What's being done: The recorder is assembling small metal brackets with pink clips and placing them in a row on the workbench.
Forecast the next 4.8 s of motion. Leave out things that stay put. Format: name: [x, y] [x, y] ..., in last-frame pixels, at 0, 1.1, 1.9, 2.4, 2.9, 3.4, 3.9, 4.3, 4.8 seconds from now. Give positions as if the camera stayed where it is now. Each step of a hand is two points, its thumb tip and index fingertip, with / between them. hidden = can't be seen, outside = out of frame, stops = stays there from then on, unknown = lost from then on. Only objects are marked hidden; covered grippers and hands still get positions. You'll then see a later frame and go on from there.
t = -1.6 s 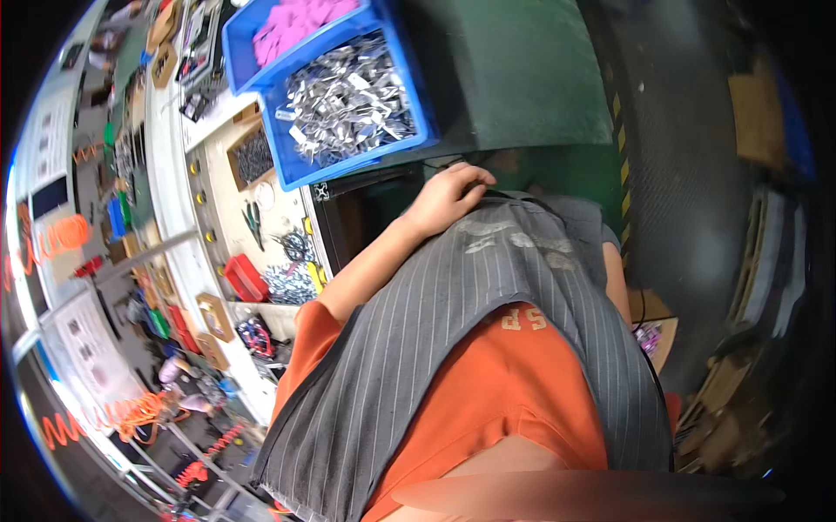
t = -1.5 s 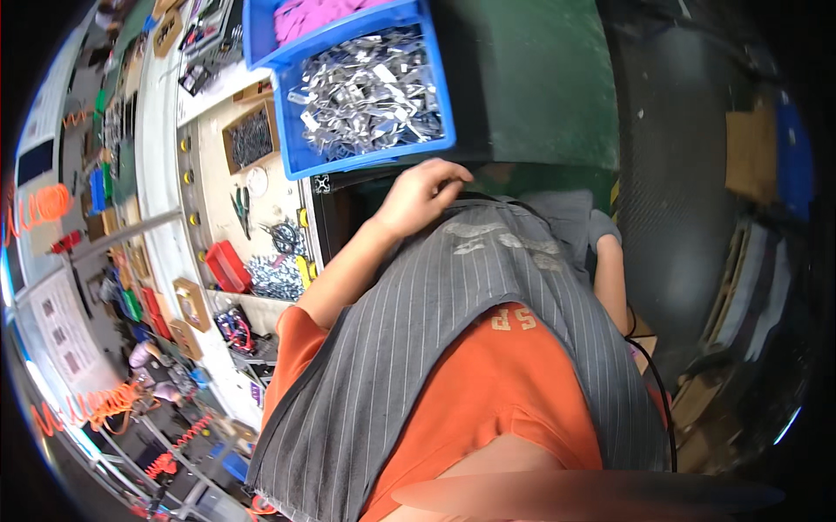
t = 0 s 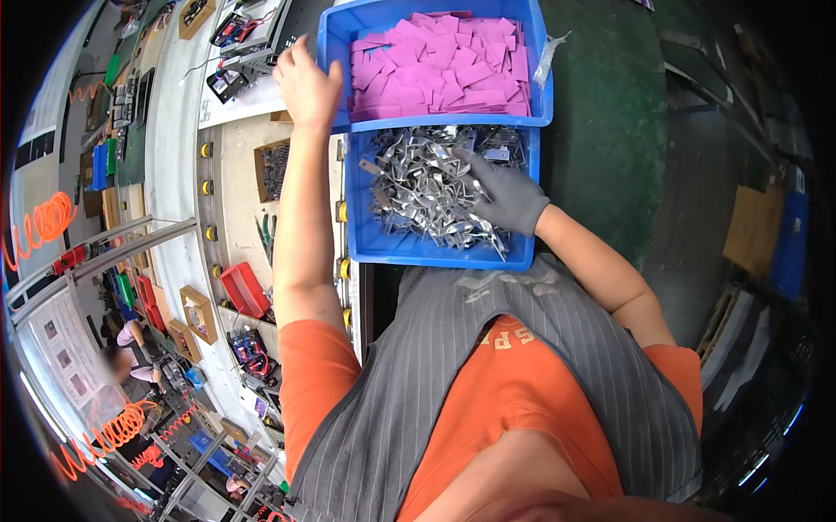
bent metal bracket: hidden [483, 205] [498, 264] [517, 267] [512, 267] [495, 250] [495, 263] [499, 250] [556, 196]
pink sleeve: hidden [380, 77] [453, 226] [459, 229] [464, 234] [476, 228] [483, 241] [492, 235] [556, 189]
left hand: [329, 50]/[308, 42] [378, 69]/[381, 65] [453, 224]/[447, 232] [455, 227]/[451, 236] [461, 230]/[456, 238] [466, 228]/[462, 226] [462, 222]/[488, 210] [481, 218]/[502, 210] [433, 224]/[435, 217]
right hand: [484, 201]/[464, 159] [503, 206]/[486, 191] [552, 261]/[539, 240] [570, 254]/[555, 232] [561, 253]/[548, 234] [536, 241]/[521, 226] [521, 273]/[517, 246] [521, 258]/[523, 239] [576, 184]/[578, 170]

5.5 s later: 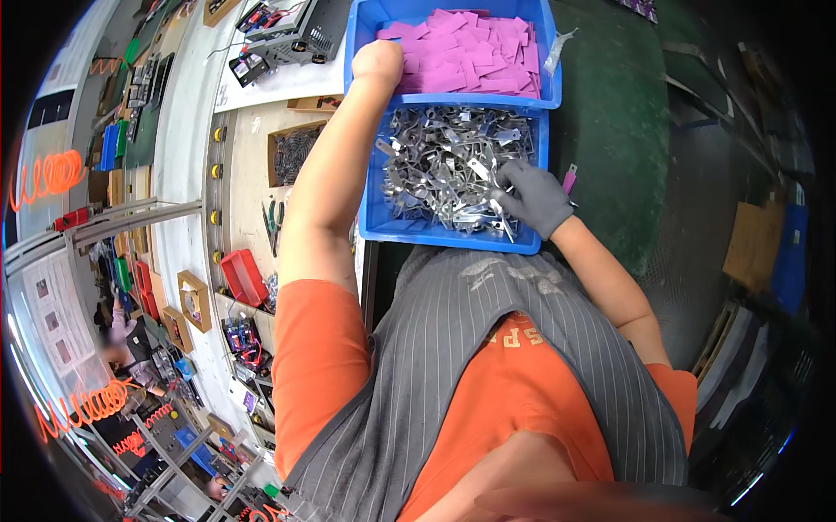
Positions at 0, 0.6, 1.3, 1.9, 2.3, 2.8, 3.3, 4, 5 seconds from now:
bent metal bracket: hidden [519, 193] [543, 224] [550, 224] [545, 216] [595, 175] [593, 185] stops
pink sleeve: hidden [450, 128] [492, 194] [492, 187] [516, 203] [593, 168] [584, 185] stops
left hand: [393, 55]/[393, 60] [443, 137]/[438, 130] [478, 196]/[472, 194] [461, 183]/[494, 168] [504, 198]/[521, 199] [480, 185]/[490, 180] [445, 158]/[443, 177] [458, 50]/[427, 15] [457, 77]/[440, 67]
right hand: [500, 195]/[509, 182] [542, 197]/[527, 190] [571, 240]/[554, 234] [579, 247]/[576, 250] [547, 229]/[543, 211] [595, 188]/[598, 181] [499, 206]/[508, 178] [499, 207]/[492, 189] [513, 200]/[503, 158]

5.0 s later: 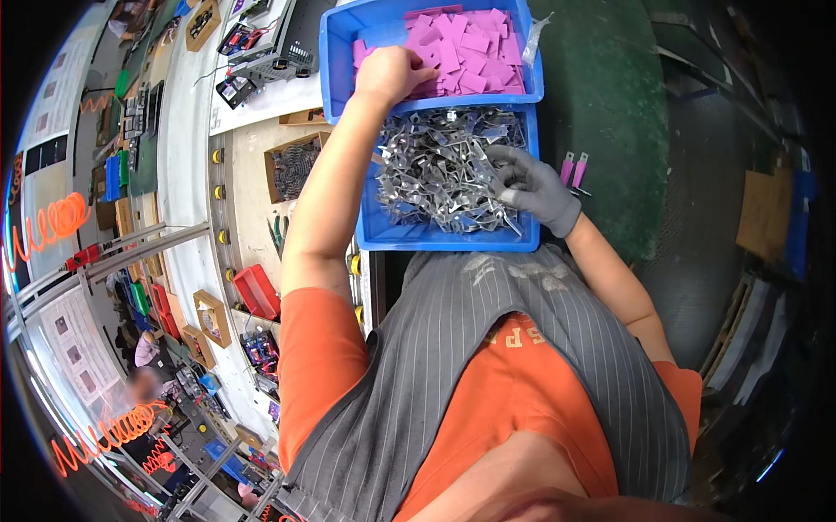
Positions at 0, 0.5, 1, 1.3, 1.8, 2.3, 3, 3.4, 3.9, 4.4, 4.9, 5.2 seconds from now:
bent metal bracket: [496, 183] [496, 173] [526, 189] [540, 204] [525, 228] [592, 182] [584, 184] stops
pink sleeve: hidden [435, 50] [469, 122] [495, 181] [521, 227] [593, 178] [586, 180] stops
bent metal bracket: hidden hidden hidden hidden hidden hidden hidden [472, 185] [524, 203] [540, 220] [609, 173] [582, 183]
pink sleeve: hidden hidden hidden hidden hidden hidden hidden [442, 26] [473, 160] [505, 202] [612, 170] [582, 179]
left hand: [437, 75]/[420, 67] [445, 44]/[429, 42] [455, 121]/[451, 114] [483, 179]/[475, 176] [510, 224]/[516, 209] [453, 194]/[459, 181] [435, 55]/[424, 44] [448, 23]/[439, 23] [474, 167]/[467, 164] [497, 206]/[503, 188] [497, 214]/[506, 184] [491, 218]/[499, 199]
right hand: [506, 196]/[492, 154] [520, 177]/[502, 158] [552, 193]/[535, 173] [586, 223]/[577, 200] [558, 216]/[541, 194] [604, 200]/[604, 192] [497, 204]/[492, 203] [489, 192]/[473, 176] [561, 209]/[544, 189] [577, 211]/[561, 184] [608, 197]/[611, 188] [590, 204]/[588, 196]

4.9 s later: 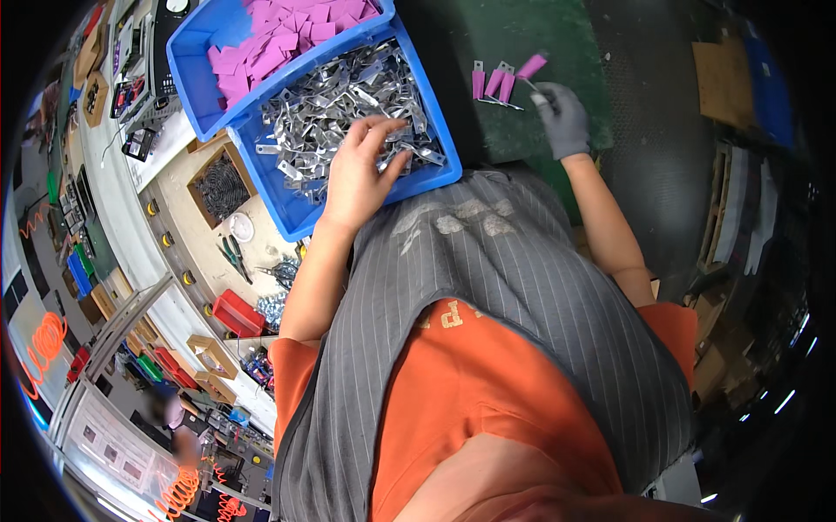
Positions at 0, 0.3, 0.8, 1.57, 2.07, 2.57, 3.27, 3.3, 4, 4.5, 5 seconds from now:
bent metal bracket: [528, 69] [506, 90] [469, 79] stops
pink sleeve: [532, 65] [506, 86] [497, 84] [475, 79] stops
bent metal bracket: hidden hidden hidden hidden [360, 131] [368, 142] [362, 134] [362, 137] [387, 154] [383, 135] [416, 203]
pink sleeve: hidden hidden hidden hidden [300, 4] [333, 130] [341, 156] [340, 156] [398, 178] [366, 159] [387, 160]
left hand: [410, 156]/[406, 122] [409, 162]/[410, 139] [352, 143]/[351, 137] [289, 23]/[287, 15] outside [349, 133]/[338, 129] [360, 160]/[344, 148] [360, 161]/[343, 148] [410, 185]/[410, 170] [362, 148]/[374, 133] [390, 163]/[382, 146]
right hand: [540, 95]/[541, 86] [525, 110]/[521, 102] [442, 124]/[428, 109] [409, 138]/[403, 129] [404, 136]/[386, 124] [412, 130]/[394, 125] [410, 118]/[383, 103] [411, 115]/[385, 98] [411, 129]/[391, 113] [456, 137]/[431, 126] [493, 180]/[474, 179]

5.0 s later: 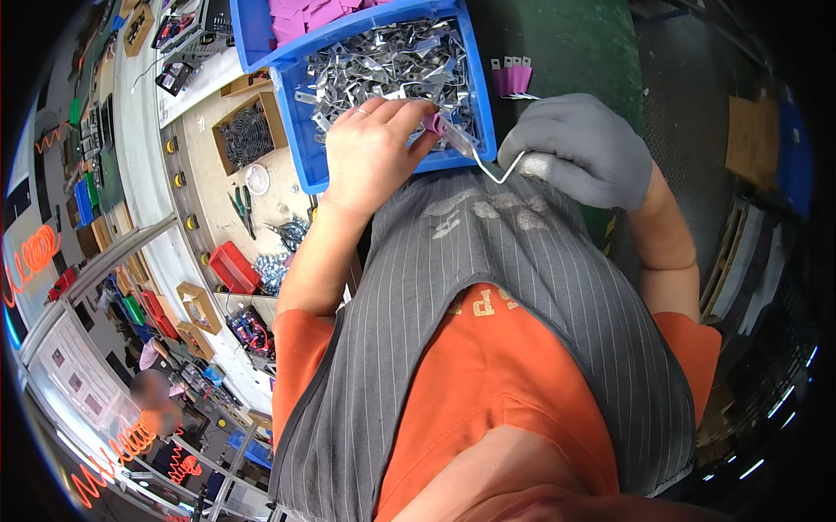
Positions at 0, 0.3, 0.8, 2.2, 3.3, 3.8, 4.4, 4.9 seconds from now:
bent metal bracket: [470, 149] [474, 153] [542, 81] [528, 76] stops
pink sleeve: [432, 123] [453, 153] [541, 79] [530, 77] stops
bent metal bracket: hidden hidden hidden [422, 172] [454, 151] [568, 72] [534, 78] [534, 78]
pink sleeve: hidden hidden hidden outside [426, 135] [569, 69] [537, 78] [537, 78]
left hand: [431, 132]/[428, 112] [456, 161]/[455, 144] [424, 143]/[419, 112] outside [427, 141]/[427, 115] [411, 133]/[412, 108] [377, 97]/[377, 90] outside
right hand: [535, 159]/[518, 155] [502, 142]/[486, 127] [557, 99]/[556, 92] [456, 191]/[444, 182] [527, 158]/[501, 149] [576, 87]/[578, 79] [466, 113]/[460, 100] [450, 120]/[449, 119]

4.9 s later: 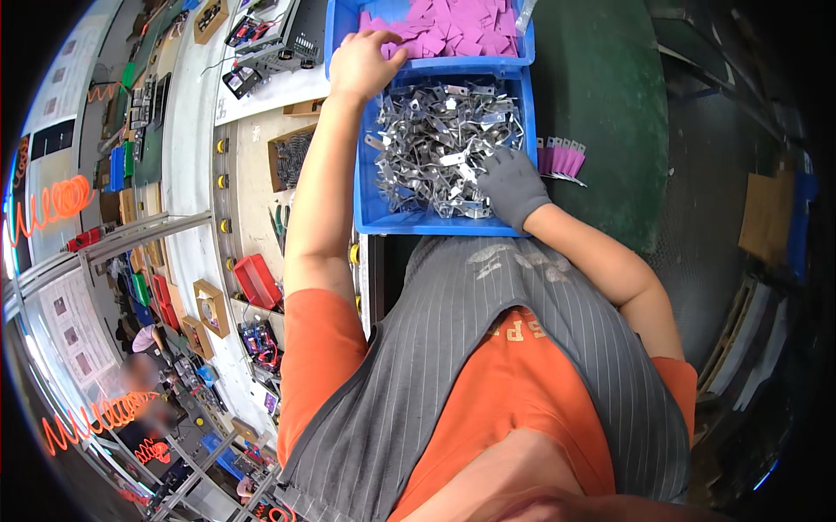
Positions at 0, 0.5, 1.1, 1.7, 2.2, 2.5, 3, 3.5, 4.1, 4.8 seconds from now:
bent metal bracket: hidden [475, 189] [469, 170] [506, 196] [503, 224] [568, 137] [582, 167] [582, 167] [582, 167] hidden
pink sleeve: hidden hidden [408, 95] [449, 171] [487, 213] [568, 127] [583, 164] [583, 164] [583, 164] hidden
bent metal bracket: hidden hidden hidden hidden hidden hidden hidden hidden [476, 187] [515, 173]
pink sleeve: hidden hidden hidden hidden hidden hidden hidden hidden [402, 56] [440, 147]
left hand: [406, 43]/[396, 37] [412, 105]/[416, 81] [414, 105]/[420, 93] [454, 177]/[446, 173] [488, 220]/[495, 198] [471, 203]/[468, 165] [451, 202]/[455, 179] [432, 159]/[433, 153] [409, 57]/[404, 45] [453, 166]/[440, 154]
right hand: [496, 187]/[495, 186] [497, 197]/[490, 186] [499, 194]/[487, 185] [564, 223]/[543, 212] [547, 232]/[529, 228] [588, 164]/[589, 152] [601, 182]/[601, 175] [495, 175]/[492, 174] [503, 195]/[483, 162] [572, 183]/[557, 146]

